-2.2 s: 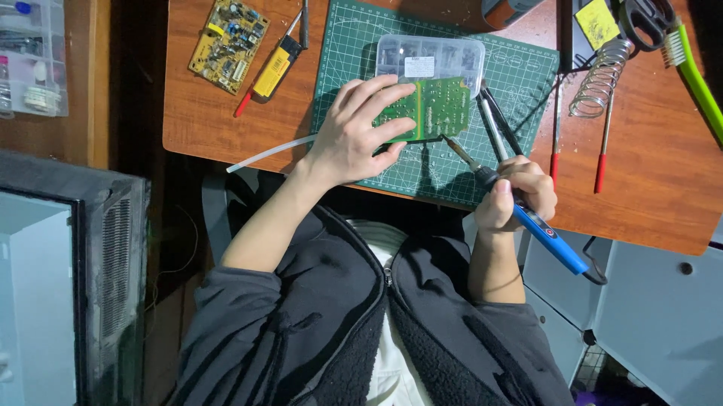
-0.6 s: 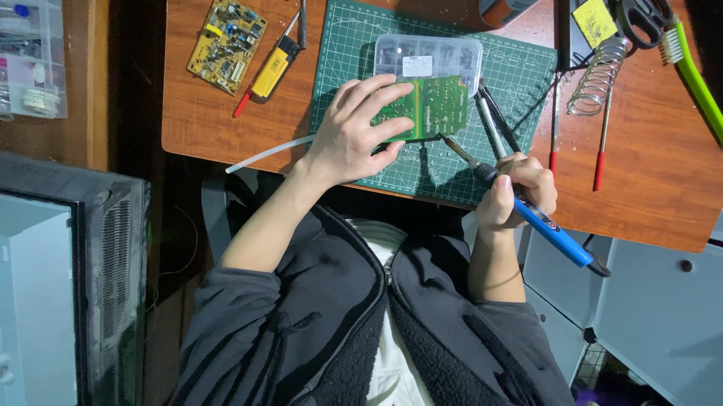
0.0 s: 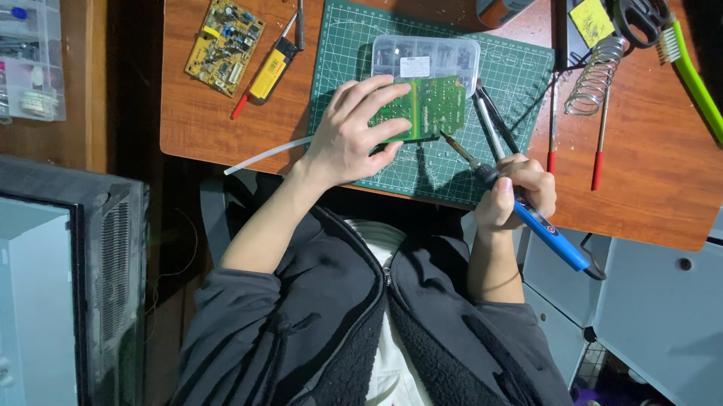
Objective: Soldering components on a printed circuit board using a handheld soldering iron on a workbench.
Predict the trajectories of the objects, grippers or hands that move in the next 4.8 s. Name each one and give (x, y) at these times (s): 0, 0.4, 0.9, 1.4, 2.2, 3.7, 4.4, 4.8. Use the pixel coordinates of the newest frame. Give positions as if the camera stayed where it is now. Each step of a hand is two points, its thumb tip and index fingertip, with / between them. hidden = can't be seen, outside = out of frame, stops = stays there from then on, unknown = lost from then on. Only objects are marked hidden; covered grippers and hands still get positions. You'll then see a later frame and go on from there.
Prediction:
left hand: (396, 133)/(403, 125) (396, 135)/(404, 125) (398, 134)/(405, 125) (406, 136)/(405, 105) (405, 132)/(407, 114) (409, 138)/(412, 116) (406, 139)/(408, 112) (405, 136)/(410, 121)
right hand: (508, 179)/(508, 183) (506, 179)/(507, 184) (507, 175)/(507, 182) (518, 175)/(518, 179) (518, 171)/(517, 179) (525, 173)/(516, 172) (518, 165)/(514, 171) (517, 178)/(512, 179)

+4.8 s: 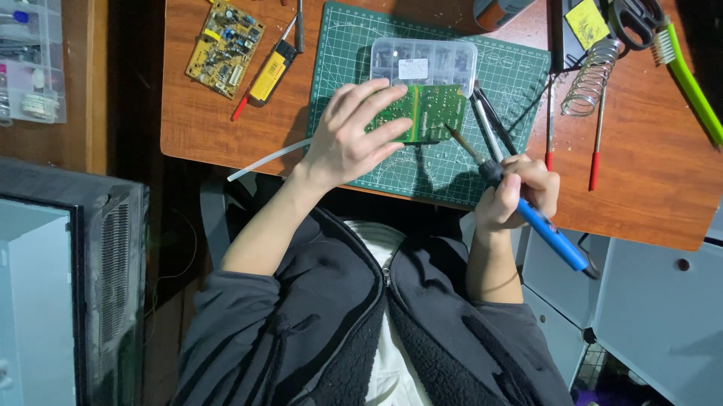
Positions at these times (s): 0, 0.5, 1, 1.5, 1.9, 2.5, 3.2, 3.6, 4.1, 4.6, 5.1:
left hand: (405, 138)/(409, 122) (410, 134)/(411, 134) (408, 133)/(408, 137) (411, 137)/(407, 136) (410, 140)/(408, 137) (408, 134)/(404, 121) (406, 134)/(403, 125) (406, 135)/(403, 127) (404, 133)/(406, 124) (402, 129)/(403, 122) (406, 134)/(403, 105)
right hand: (516, 178)/(511, 179) (500, 177)/(495, 176) (502, 176)/(494, 173) (507, 180)/(502, 180) (506, 176)/(502, 177) (509, 176)/(509, 181) (511, 170)/(510, 181) (518, 171)/(515, 180) (515, 169)/(513, 179) (516, 169)/(515, 178) (527, 178)/(524, 182)

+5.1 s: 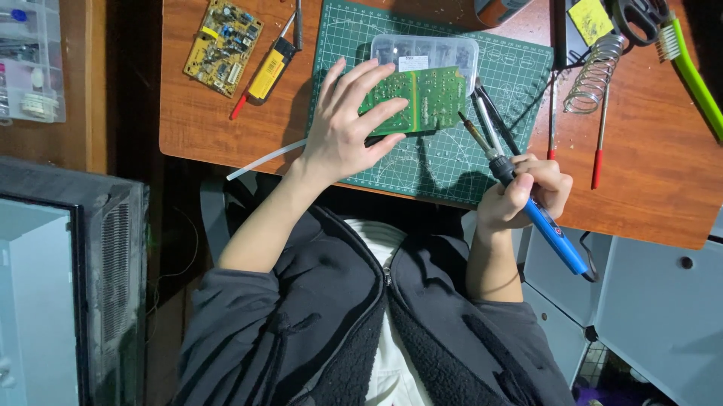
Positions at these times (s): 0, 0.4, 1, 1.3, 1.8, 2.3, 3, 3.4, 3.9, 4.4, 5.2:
green circuit board: (408, 101) (405, 102) (406, 101) (406, 101) (406, 101) (406, 101) (406, 109) (401, 115) (407, 121) stops
black curved tweezers: hidden hidden (368, 155) (368, 155) (368, 155) (372, 153) (366, 151) (363, 154) (363, 150) (351, 141) (403, 125)
translucent glue stick: (299, 144) (299, 144) (324, 145) (327, 148) (327, 144) (302, 138) stops
left hand: (406, 131)/(403, 103) (383, 136)/(384, 119) (329, 140)/(319, 140) (333, 143)/(324, 143) (337, 137)/(333, 136) (382, 156)/(368, 148) (368, 150)/(360, 148) (360, 160)/(349, 157) (355, 158)/(378, 139) (359, 147)/(356, 151) (414, 162)/(387, 118)
right hand: (528, 176)/(526, 180) (524, 179)/(515, 183) (520, 179)/(509, 185) (521, 179)/(510, 184) (520, 177)/(511, 182) (521, 178)/(513, 184) (524, 179)/(513, 185) (532, 183)/(518, 188) (532, 183)/(520, 188) (537, 184)/(524, 188) (545, 182)/(537, 191)

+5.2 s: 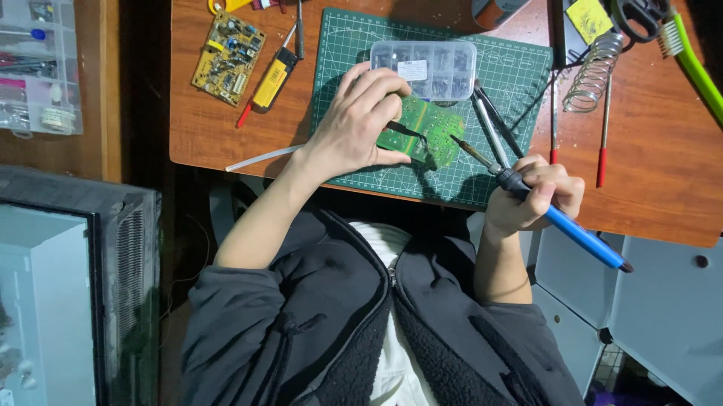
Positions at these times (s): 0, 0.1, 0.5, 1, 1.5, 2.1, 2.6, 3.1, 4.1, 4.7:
blue soldering iron: (539, 203) (539, 204) (539, 205) (539, 203) (532, 195) (523, 189) (525, 188) (527, 188) (545, 171) (534, 179)
green circuit board: (409, 127) (408, 128) (401, 112) (399, 108) stops
black curved tweezers: (401, 129) (398, 125) (392, 116) (382, 143) (400, 159) (406, 165) (404, 170) (403, 172) hidden (400, 101)
left hand: (416, 164)/(388, 121) (415, 165)/(389, 118) (412, 150)/(382, 111) (389, 168)/(376, 146) (403, 166)/(403, 154) (405, 172)/(406, 156) (404, 176)/(399, 167) (405, 179)/(402, 172) (403, 111)/(403, 115) (403, 91)/(416, 93)
right hand: (547, 182)/(540, 190) (547, 180)/(539, 189) (548, 183)/(541, 190) (555, 188)/(541, 189) (540, 170)/(529, 173) (532, 166)/(520, 167) (533, 165)/(519, 167) (534, 163)/(521, 167) (550, 146)/(547, 152) (541, 151)/(528, 161)

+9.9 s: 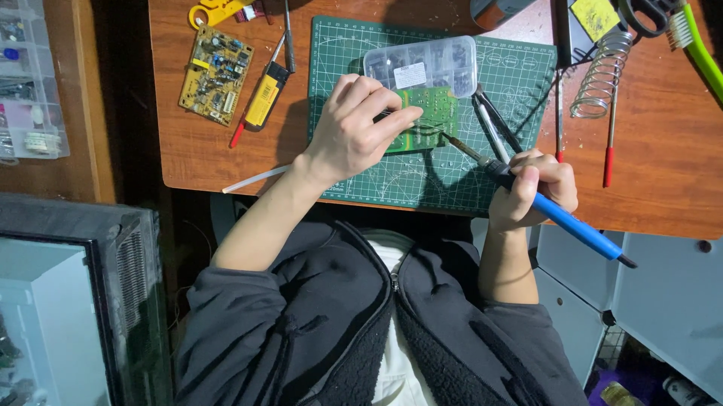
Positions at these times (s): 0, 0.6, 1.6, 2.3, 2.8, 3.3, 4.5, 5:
left hand: (413, 116)/(416, 114) (410, 111)/(412, 109) (410, 112)/(411, 107) (408, 113)/(407, 108) (412, 115)/(410, 108) (408, 112)/(408, 106) (404, 108)/(407, 105) (402, 103)/(404, 100)
right hand: (533, 166)/(521, 174) (545, 175)/(538, 186) (534, 176)/(528, 183) (533, 174)/(526, 183) (535, 174)/(526, 180) (533, 174)/(524, 180) stops

